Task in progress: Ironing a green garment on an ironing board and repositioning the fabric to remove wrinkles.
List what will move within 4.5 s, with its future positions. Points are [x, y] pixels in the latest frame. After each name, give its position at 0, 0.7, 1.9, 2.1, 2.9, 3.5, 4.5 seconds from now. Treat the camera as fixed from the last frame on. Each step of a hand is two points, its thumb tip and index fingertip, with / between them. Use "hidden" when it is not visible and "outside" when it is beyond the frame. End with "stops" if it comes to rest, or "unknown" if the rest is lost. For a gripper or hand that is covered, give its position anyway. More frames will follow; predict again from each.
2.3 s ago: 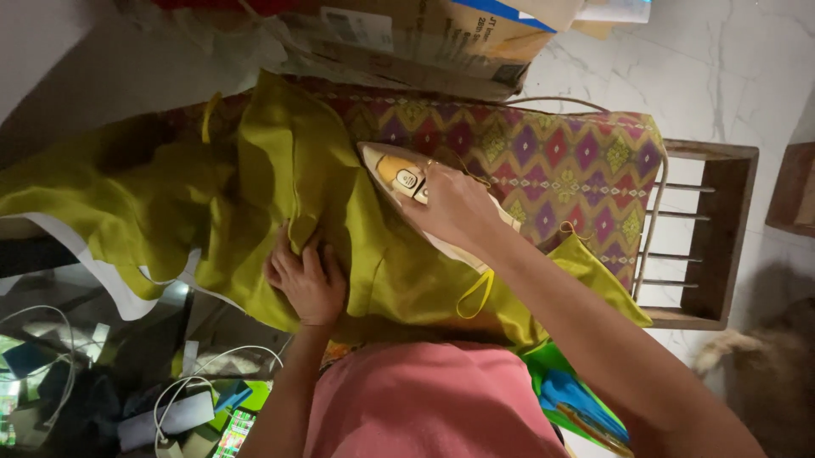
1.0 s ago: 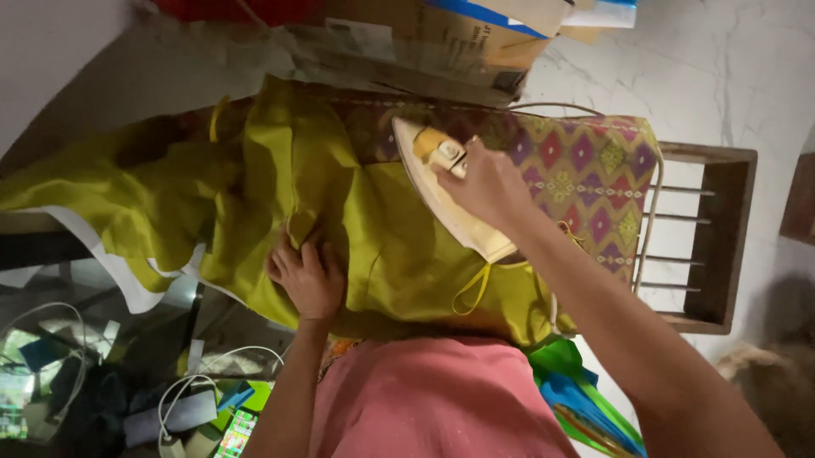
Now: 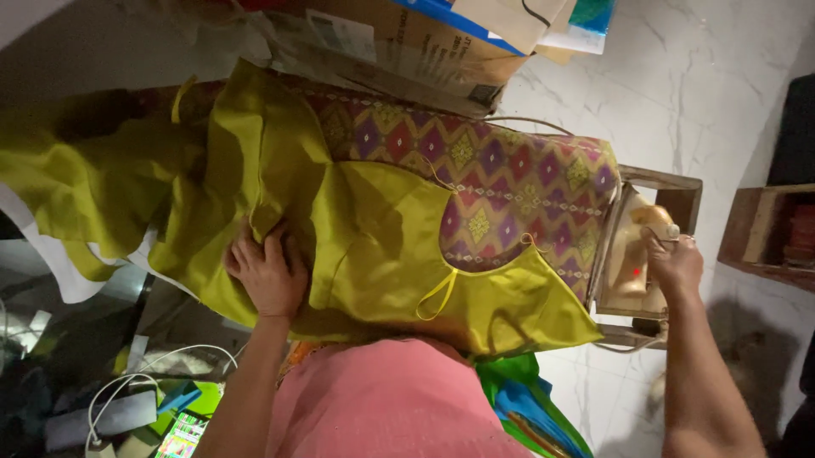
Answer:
cream and orange clothes iron: [635, 254] [637, 267] [646, 259] [634, 237] [387, 195] [396, 202] [641, 258]
right hand: [643, 228]/[656, 244] [378, 213]/[393, 164] [663, 231]/[669, 239] [631, 217]/[651, 219] [376, 203]/[402, 171] [374, 203]/[393, 173] [642, 233]/[667, 245]

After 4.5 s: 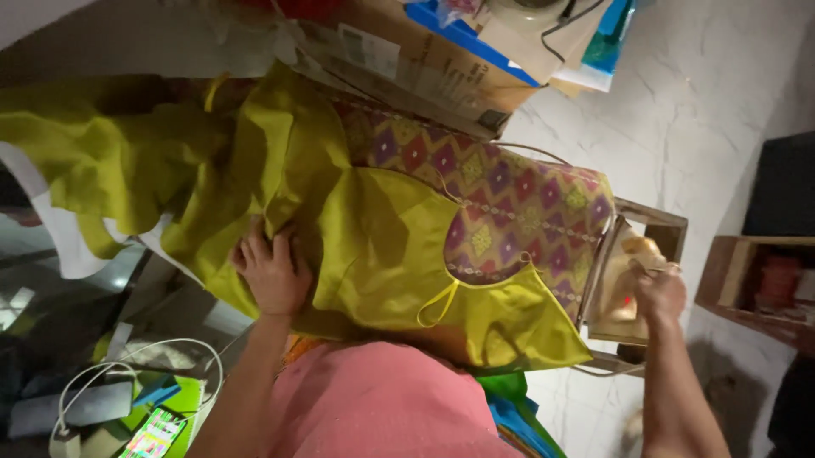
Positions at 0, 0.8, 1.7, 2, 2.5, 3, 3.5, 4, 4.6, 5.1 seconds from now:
green satin garment: [303, 223] [303, 223] [325, 239] [338, 261] [335, 271] [338, 277] [341, 273] [342, 271] [332, 253] [326, 248]
left hand: [294, 238]/[289, 230] [296, 246]/[289, 240] [333, 175]/[345, 150] [356, 203]/[373, 179] [423, 269]/[420, 254] [414, 254]/[413, 248] [405, 241]/[410, 231] [403, 233]/[402, 233] [367, 185]/[352, 165] [348, 179]/[339, 172]
right hand: [633, 259]/[655, 273] [360, 205]/[362, 162] [446, 277]/[451, 270] [453, 310]/[463, 305] [474, 319]/[472, 306] [473, 310]/[480, 282] [405, 290]/[406, 269] [406, 288]/[403, 284] [407, 270]/[400, 254] [386, 282]/[386, 264]

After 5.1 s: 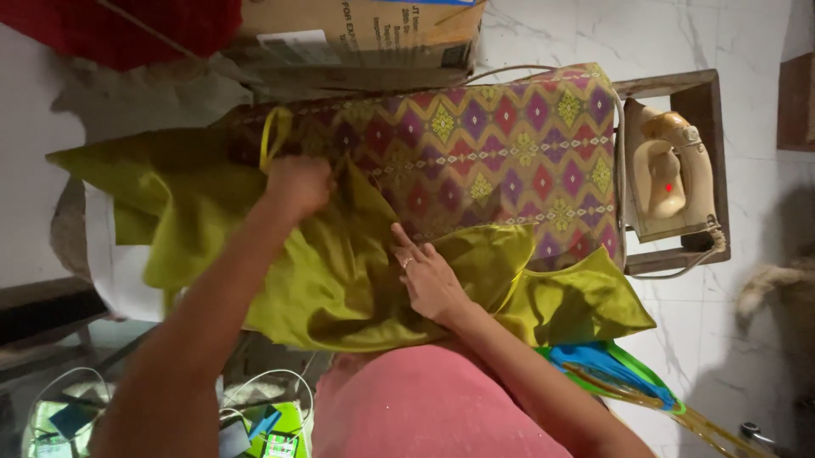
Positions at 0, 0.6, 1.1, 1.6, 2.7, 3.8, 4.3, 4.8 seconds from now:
cream and orange clothes iron: [669, 172] [669, 172] [669, 172] [669, 172] [429, 195] [401, 198] [374, 188] [361, 189]
green satin garment: [337, 261] [338, 258] [350, 273] [314, 259] [297, 251] [314, 264] [305, 253] [312, 262]
left hand: [327, 191]/[317, 188] [376, 187]/[376, 171] [373, 193]/[377, 184] [394, 253]/[376, 195] [394, 249]/[375, 191] [299, 183]/[303, 190] [287, 184]/[287, 194] [287, 184]/[288, 183]
right hand: [400, 275]/[393, 257] [403, 280]/[400, 255] [404, 283]/[404, 256] [626, 230]/[629, 212] [401, 188]/[441, 166] [365, 200]/[390, 178] [331, 192]/[357, 168] [325, 200]/[353, 179]

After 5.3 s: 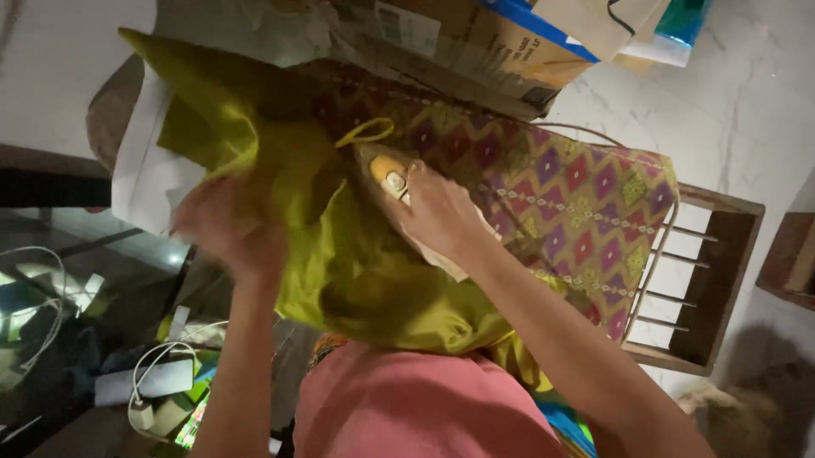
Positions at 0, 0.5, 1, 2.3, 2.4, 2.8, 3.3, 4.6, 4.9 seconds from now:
cream and orange clothes iron: [416, 204] [412, 207] [418, 220] [405, 204] [409, 210] [410, 208] [412, 208] [614, 210] [614, 210]
left hand: [248, 189]/[246, 171] [207, 226]/[223, 227] [220, 242]/[198, 234] [257, 217]/[243, 225] [256, 217]/[237, 224] [256, 218]/[246, 227] [256, 220]/[238, 225] [256, 215]/[244, 225] [270, 226]/[236, 219]
right hand: [388, 201]/[414, 182] [387, 207]/[409, 185] [395, 224]/[415, 201] [380, 206]/[402, 177] [385, 210]/[405, 183] [387, 214]/[408, 187] [385, 213]/[403, 183] [466, 190]/[495, 147] [382, 223]/[387, 175]

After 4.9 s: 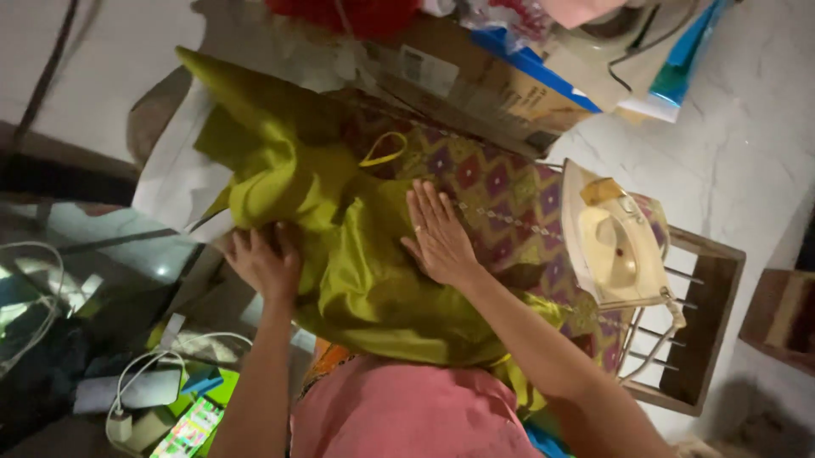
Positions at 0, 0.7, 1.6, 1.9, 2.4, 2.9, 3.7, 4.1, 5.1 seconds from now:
green satin garment: [350, 248] [337, 244] [405, 276] [405, 274] [388, 254] [386, 261] [389, 280] [383, 278] [380, 271]
left hand: [285, 232]/[254, 222] [275, 213]/[252, 213] [322, 289]/[308, 293] [361, 186]/[336, 171] [284, 175]/[279, 153] [413, 179]/[430, 168] [418, 217]/[419, 200] [422, 203]/[410, 192] [423, 192]/[427, 181]
right hand: [397, 234]/[407, 189] [372, 202]/[379, 173] [485, 333]/[475, 318] [478, 246]/[477, 229] [450, 247]/[441, 222] [446, 252]/[439, 237] [448, 232]/[446, 225] [429, 240]/[423, 219] [427, 258]/[424, 222]

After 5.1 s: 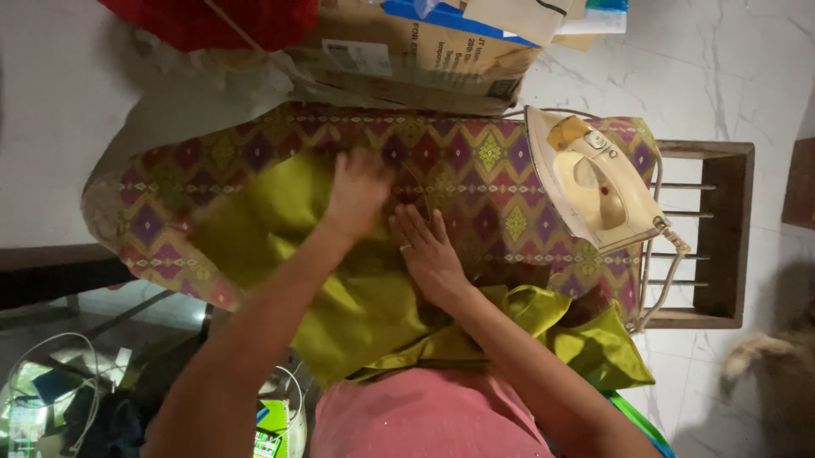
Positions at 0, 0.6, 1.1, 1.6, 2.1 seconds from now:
cream and orange clothes iron: [592, 181] [586, 175] [486, 233] [452, 230] [455, 230]
left hand: [383, 187]/[384, 175] [380, 224]/[388, 200] [383, 224]/[381, 200] [330, 155]/[315, 146] [330, 160]/[314, 158]
right hand: [408, 252]/[391, 219] [540, 193]/[565, 148] [483, 227]/[494, 211] [409, 238]/[431, 227] [413, 235]/[427, 214]

